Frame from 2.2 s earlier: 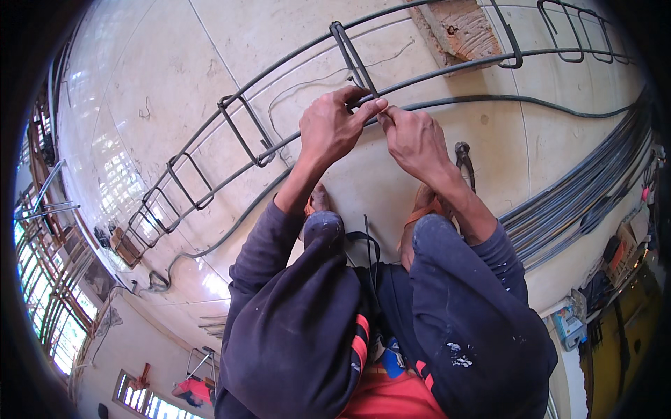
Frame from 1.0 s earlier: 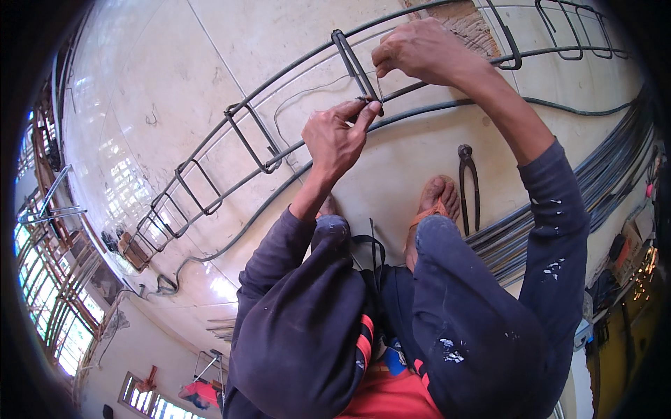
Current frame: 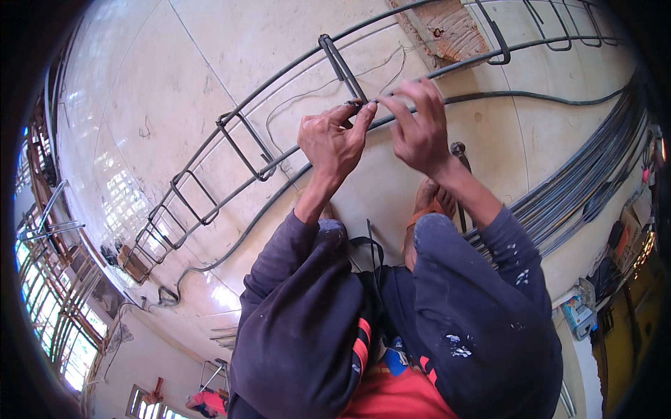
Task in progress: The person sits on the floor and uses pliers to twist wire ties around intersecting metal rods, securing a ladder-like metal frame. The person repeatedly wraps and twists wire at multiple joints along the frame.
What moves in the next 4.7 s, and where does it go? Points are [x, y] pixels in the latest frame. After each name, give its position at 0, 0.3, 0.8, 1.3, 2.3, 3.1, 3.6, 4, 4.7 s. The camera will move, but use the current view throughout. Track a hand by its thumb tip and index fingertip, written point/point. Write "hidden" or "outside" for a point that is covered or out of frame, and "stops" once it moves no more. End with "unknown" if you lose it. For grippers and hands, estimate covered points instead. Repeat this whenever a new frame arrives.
long-handled metal pincer pliers: [462, 180] [462, 180] [462, 180] [462, 180] [462, 180] [462, 180] [462, 180] [470, 179] [478, 115]
thin piece of tie wire: [392, 82] [392, 70] [384, 124] [378, 149] [363, 116] [380, 116] [387, 116] [390, 116] [406, 141]
left hand: [374, 108]/[360, 107] [371, 106]/[360, 107] [371, 109]/[362, 100] [381, 121]/[376, 102] [358, 112]/[356, 107] [359, 149]/[361, 135] [387, 122]/[406, 98] [376, 120]/[411, 117] [384, 122]/[358, 106]
right hand: [396, 117]/[381, 94] [400, 122]/[376, 91] [390, 137]/[387, 120] [394, 181]/[389, 160] [378, 114]/[384, 112] [381, 108]/[382, 119] [454, 135]/[445, 136] [466, 204]/[482, 182] [490, 151]/[488, 130]

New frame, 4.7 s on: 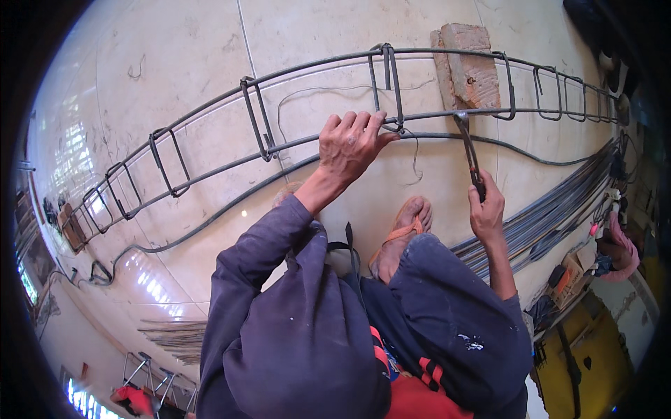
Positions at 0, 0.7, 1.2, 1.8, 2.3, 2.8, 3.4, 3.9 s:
long-handled metal pincer pliers: [471, 155] [438, 177] [438, 177] [438, 177] [438, 177] [438, 177] [438, 177] [431, 176]
left hand: [396, 139]/[379, 117] [394, 128]/[377, 122] [394, 130]/[375, 125] [383, 127]/[373, 121] stops
right hand: [473, 187]/[476, 169] [418, 132]/[416, 107] [443, 191]/[465, 177] [392, 134]/[401, 108] [373, 126]/[376, 97] [375, 124]/[389, 85] [368, 127]/[378, 93] [442, 187]/[454, 170]

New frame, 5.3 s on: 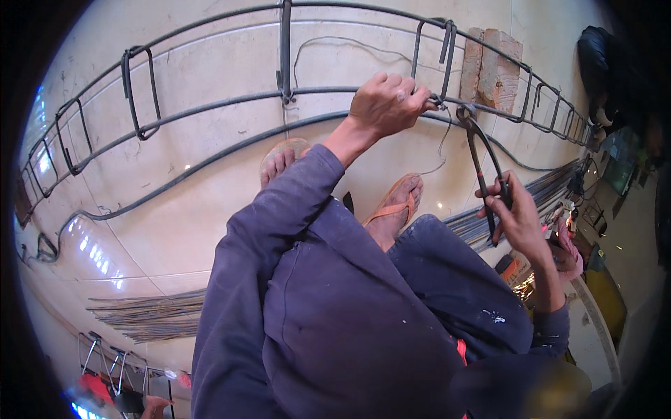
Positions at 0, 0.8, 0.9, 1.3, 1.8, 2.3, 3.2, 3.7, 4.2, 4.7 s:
long-handled metal pincer pliers: [482, 162] [489, 126] [487, 132] [478, 141] [478, 137] [484, 144] [461, 146] [435, 146] [422, 142] [424, 153]
thin piece of tie wire: [445, 141] [440, 146] [438, 147] [428, 146] [431, 145] [429, 145] [418, 142] [380, 125] [359, 118] [355, 127]
ladder-like rebar frame: [442, 61] [443, 60] [444, 61] [444, 61] [442, 61] [443, 61] [443, 60] [432, 56] [406, 49] [402, 49]
left hand: [431, 103]/[410, 98] [431, 102]/[410, 98] [431, 102]/[410, 98] [431, 103]/[411, 96] [429, 102]/[409, 96] [430, 101]/[409, 95] [428, 101]/[409, 95] [418, 100]/[406, 89] [400, 94]/[394, 83] [403, 93]/[391, 85]
right hand: [491, 197]/[494, 190] [538, 169]/[518, 151] [534, 171]/[511, 152] [516, 190]/[499, 167] [518, 185]/[502, 162] [522, 190]/[501, 164] [480, 191]/[475, 169] [427, 178]/[418, 177] [409, 168]/[404, 164] [405, 181]/[390, 182]

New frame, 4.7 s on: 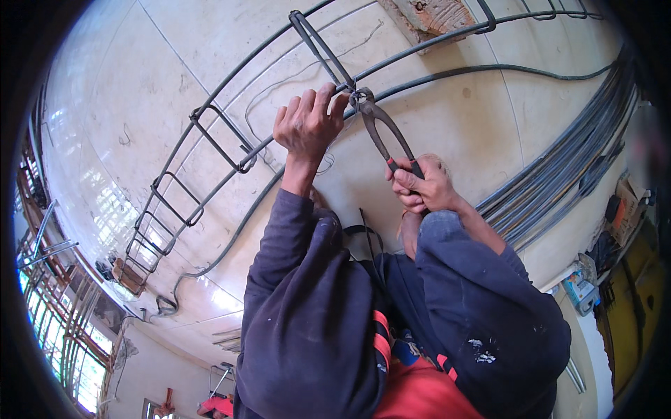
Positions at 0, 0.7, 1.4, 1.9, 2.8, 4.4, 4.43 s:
long-handled metal pincer pliers: [390, 138] [409, 124] [399, 129] [394, 134] [395, 127] [403, 129] [404, 129]
thin piece of tie wire: [338, 141] [360, 142] [394, 133] [382, 142] [393, 134] [409, 120] [411, 120]
ladder-like rebar frame: [323, 50] [335, 45] [332, 46] [321, 50] [321, 50] [343, 45] [345, 45]
left hand: [347, 90]/[331, 91] [354, 88]/[336, 88] [353, 117]/[349, 109] [335, 73]/[350, 74] [337, 70]/[349, 69] [352, 67]/[366, 74] [351, 67]/[366, 74]
right hand: [396, 173]/[386, 180] [432, 165]/[429, 119] [417, 168]/[415, 132] [411, 173]/[410, 134] [417, 170]/[416, 134] stops

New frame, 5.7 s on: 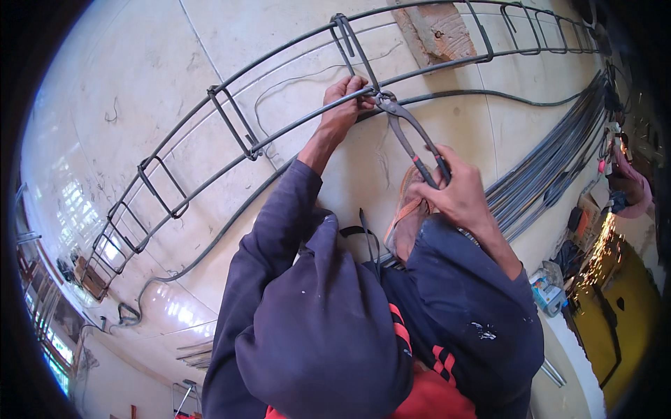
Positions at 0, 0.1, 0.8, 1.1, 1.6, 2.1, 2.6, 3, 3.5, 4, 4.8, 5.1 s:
long-handled metal pincer pliers: [415, 139] [417, 139] [411, 131] [408, 132] [404, 146] [419, 135] [429, 138] [420, 142] [422, 142] [376, 180] [421, 169] [422, 156]
thin piece of tie wire: [385, 152] [387, 150] [423, 129] [411, 133] [410, 128] [416, 119] [409, 140] [442, 130] [422, 133] [414, 140] [404, 151] [403, 144]
left hand: [357, 74]/[368, 85] [359, 74]/[369, 85] [361, 73]/[371, 83] [357, 71]/[366, 84] [357, 72]/[367, 81] [363, 74]/[373, 83] [366, 72]/[380, 81] [366, 71]/[379, 80] [364, 71]/[378, 78] [361, 72]/[374, 79] [413, 155]/[410, 149] [409, 143]/[408, 148]
right hand: [418, 185]/[427, 151] [421, 183]/[432, 147] [424, 165]/[425, 155] [424, 159]/[411, 163] [421, 156]/[403, 174] [429, 174]/[435, 143] [430, 175]/[440, 145] [447, 162]/[414, 154] [436, 171]/[428, 170] [405, 195]/[390, 220] [436, 200]/[433, 178] [451, 189]/[439, 167]

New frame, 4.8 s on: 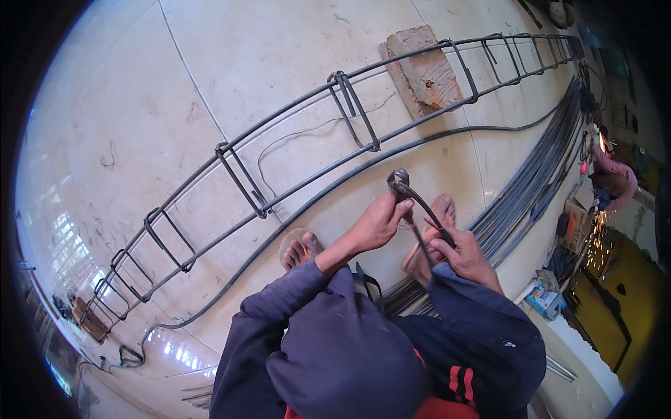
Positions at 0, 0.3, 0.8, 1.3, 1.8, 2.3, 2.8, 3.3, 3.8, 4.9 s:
long-handled metal pincer pliers: [418, 215] [419, 203] [483, 150] [480, 163] [488, 166] stops
thin piece of tie wire: [402, 199] [400, 194] [411, 161] [473, 154] [440, 132] [428, 180] stops
left hand: [411, 203]/[406, 195] [407, 192]/[405, 196] [416, 167]/[408, 170] [476, 161]/[463, 164] [425, 132]/[431, 130] [415, 177]/[405, 176] [382, 81]/[357, 60] [374, 65]/[353, 47] [405, 47]/[391, 20] [368, 81]/[349, 73]
right hand: [434, 242]/[430, 221] [447, 230]/[434, 210] [479, 176]/[485, 155] [482, 182]/[488, 169] [449, 134]/[443, 124] [431, 122]/[428, 107] [438, 121]/[428, 104] [440, 125]/[432, 104] [412, 136]/[432, 96] [398, 128]/[434, 102]

